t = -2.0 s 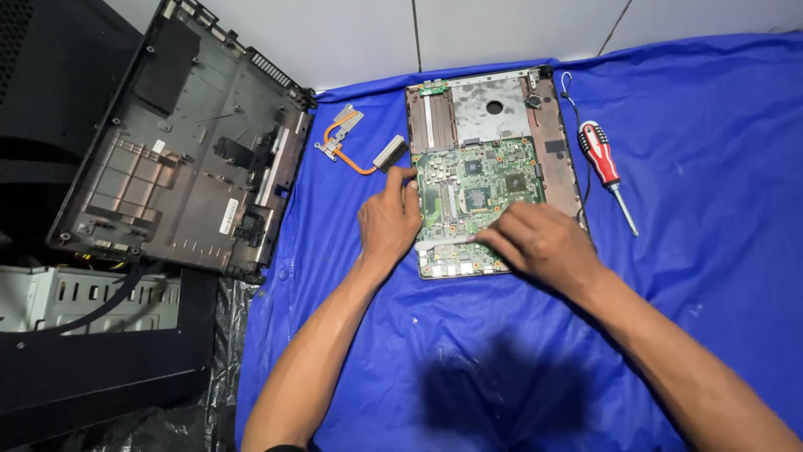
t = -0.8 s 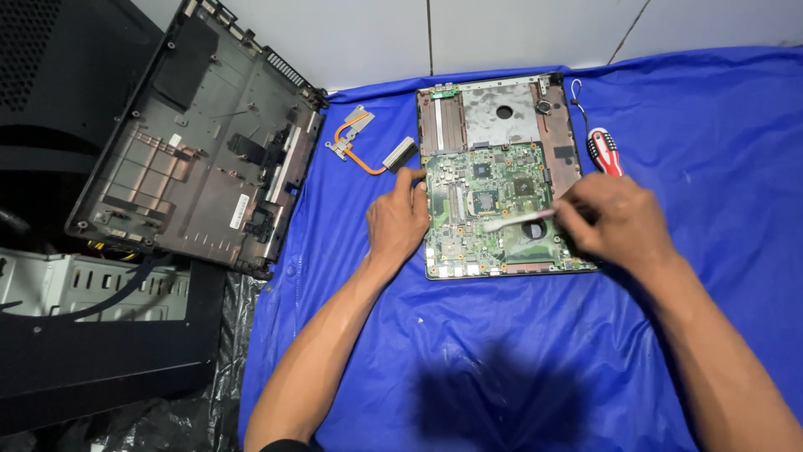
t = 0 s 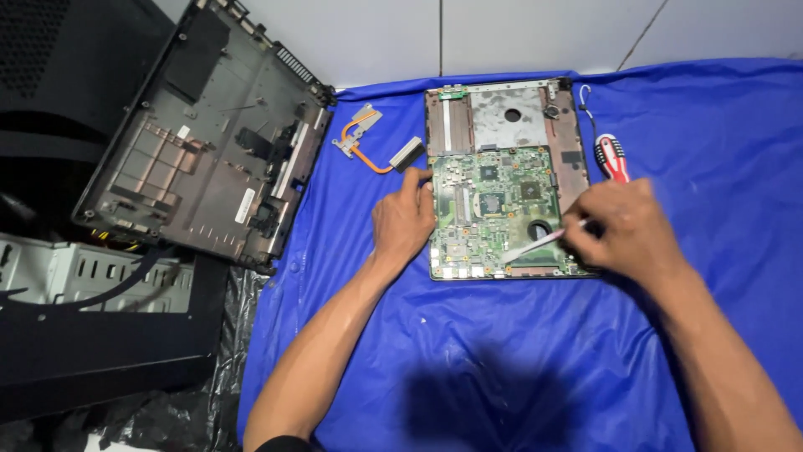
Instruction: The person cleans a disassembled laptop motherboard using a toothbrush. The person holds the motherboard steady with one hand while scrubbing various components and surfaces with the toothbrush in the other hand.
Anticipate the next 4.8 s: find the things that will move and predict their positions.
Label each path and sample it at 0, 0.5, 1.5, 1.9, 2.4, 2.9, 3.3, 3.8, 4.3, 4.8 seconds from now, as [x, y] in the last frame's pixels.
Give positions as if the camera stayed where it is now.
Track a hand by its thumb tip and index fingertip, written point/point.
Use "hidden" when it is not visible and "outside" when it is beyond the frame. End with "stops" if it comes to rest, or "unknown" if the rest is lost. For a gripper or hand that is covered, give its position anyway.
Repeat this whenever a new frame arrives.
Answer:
white and pink toothbrush: [550, 237] [600, 239] [569, 249] [559, 247] [546, 233] [538, 236] [550, 220] [550, 209] [548, 213] [568, 200]
right hand: [572, 216]/[587, 230] [623, 210]/[638, 218] [577, 204]/[602, 221] [564, 209]/[588, 221] [561, 199]/[581, 213] [552, 205]/[578, 220] [569, 190]/[600, 213] [571, 184]/[600, 202] [559, 213]/[574, 208] [587, 195]/[599, 197]

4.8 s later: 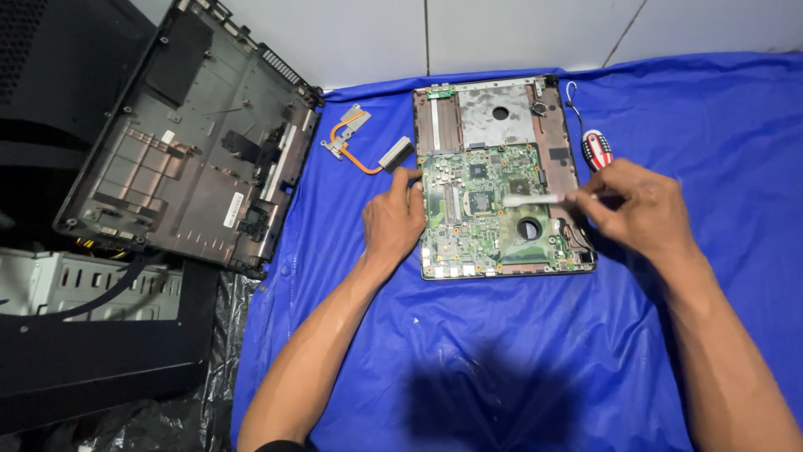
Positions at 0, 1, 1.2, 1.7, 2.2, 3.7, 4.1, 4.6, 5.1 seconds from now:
white and pink toothbrush: [557, 198] [529, 199] [526, 197] [536, 182] [537, 206] [568, 161] [564, 147] [505, 147] [485, 150]
right hand: [575, 193]/[587, 194] [546, 243]/[535, 212] [537, 246]/[530, 211] [538, 220]/[542, 195] [532, 250]/[538, 223] [602, 180]/[578, 159] [598, 146]/[574, 141] [534, 150]/[514, 148] [517, 155]/[496, 150]

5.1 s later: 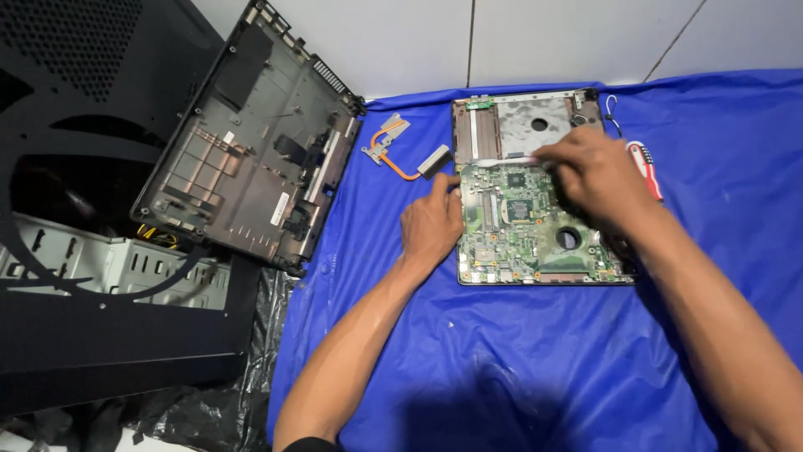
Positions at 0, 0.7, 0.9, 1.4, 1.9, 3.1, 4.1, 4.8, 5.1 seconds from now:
white and pink toothbrush: [526, 159] [514, 172] [531, 175] [541, 169] [556, 160] [581, 191] [597, 173] [619, 179] [624, 179]
right hand: [559, 165]/[537, 160] [541, 179]/[525, 175] [561, 176]/[544, 173] [575, 186]/[550, 173] [591, 172]/[565, 158] [618, 199]/[598, 193] [634, 186]/[613, 173] [658, 186]/[638, 173] [662, 184]/[643, 173]

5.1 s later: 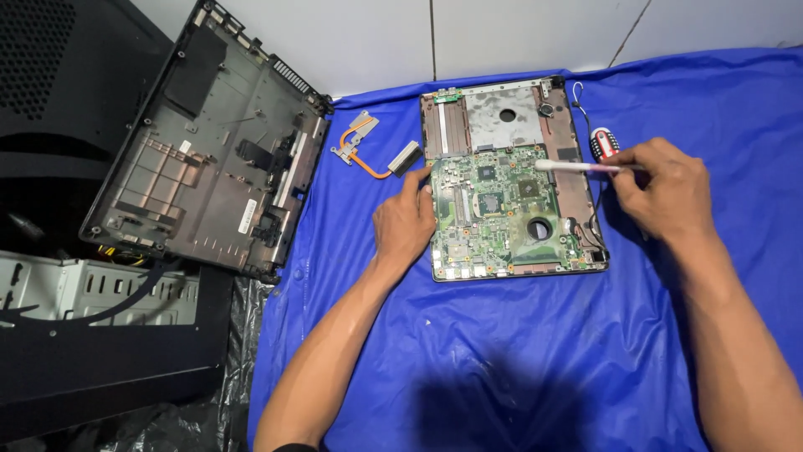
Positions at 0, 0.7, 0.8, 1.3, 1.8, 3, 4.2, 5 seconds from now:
white and pink toothbrush: [590, 167] [566, 188] [566, 200] [530, 210] [539, 209] [485, 230] [479, 230] [489, 205]
right hand: [626, 170]/[608, 160] [603, 185]/[585, 179] [599, 195]/[583, 192] [562, 206]/[544, 205] [559, 205]/[552, 203] [497, 276]/[492, 246] [498, 283]/[485, 247] [520, 196]/[503, 194]

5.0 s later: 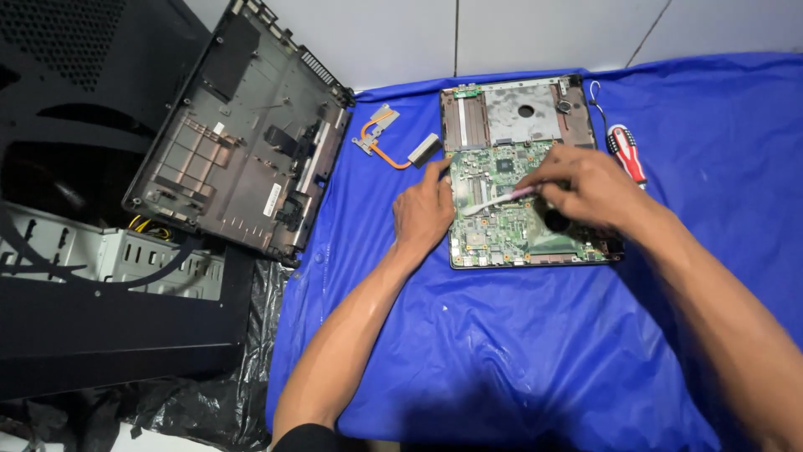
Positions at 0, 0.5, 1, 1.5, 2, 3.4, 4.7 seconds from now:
white and pink toothbrush: [509, 196] [496, 184] [520, 160] [502, 159] [511, 154] [583, 174] [595, 169]
right hand: [540, 188]/[523, 185] [518, 180]/[510, 182] [550, 158]/[541, 154] [526, 163]/[516, 159] [542, 166]/[520, 156] [620, 179]/[599, 170] [607, 171]/[617, 167]

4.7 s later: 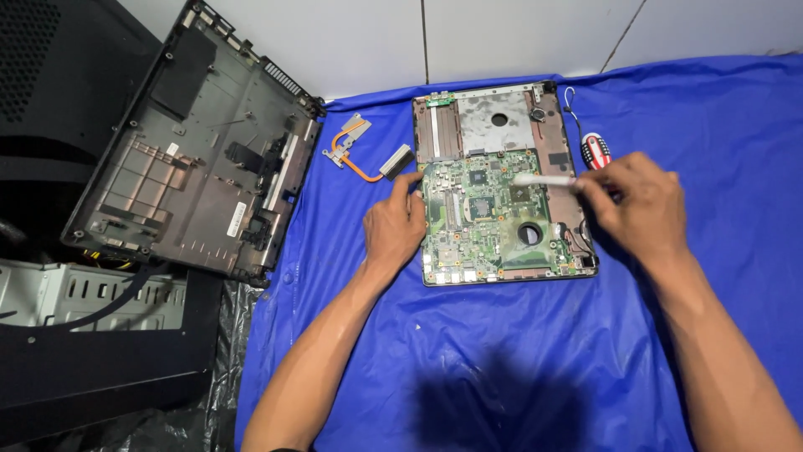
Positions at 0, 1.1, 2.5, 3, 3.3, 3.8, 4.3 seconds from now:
white and pink toothbrush: [567, 181] [591, 182] [559, 165] [542, 174] [542, 177] [500, 202] [513, 167]
right hand: [579, 183]/[588, 179] [605, 179]/[612, 179] [585, 183]/[567, 163] [543, 214]/[546, 191] [544, 220]/[549, 195] [515, 239]/[506, 213] [549, 184]/[525, 171]

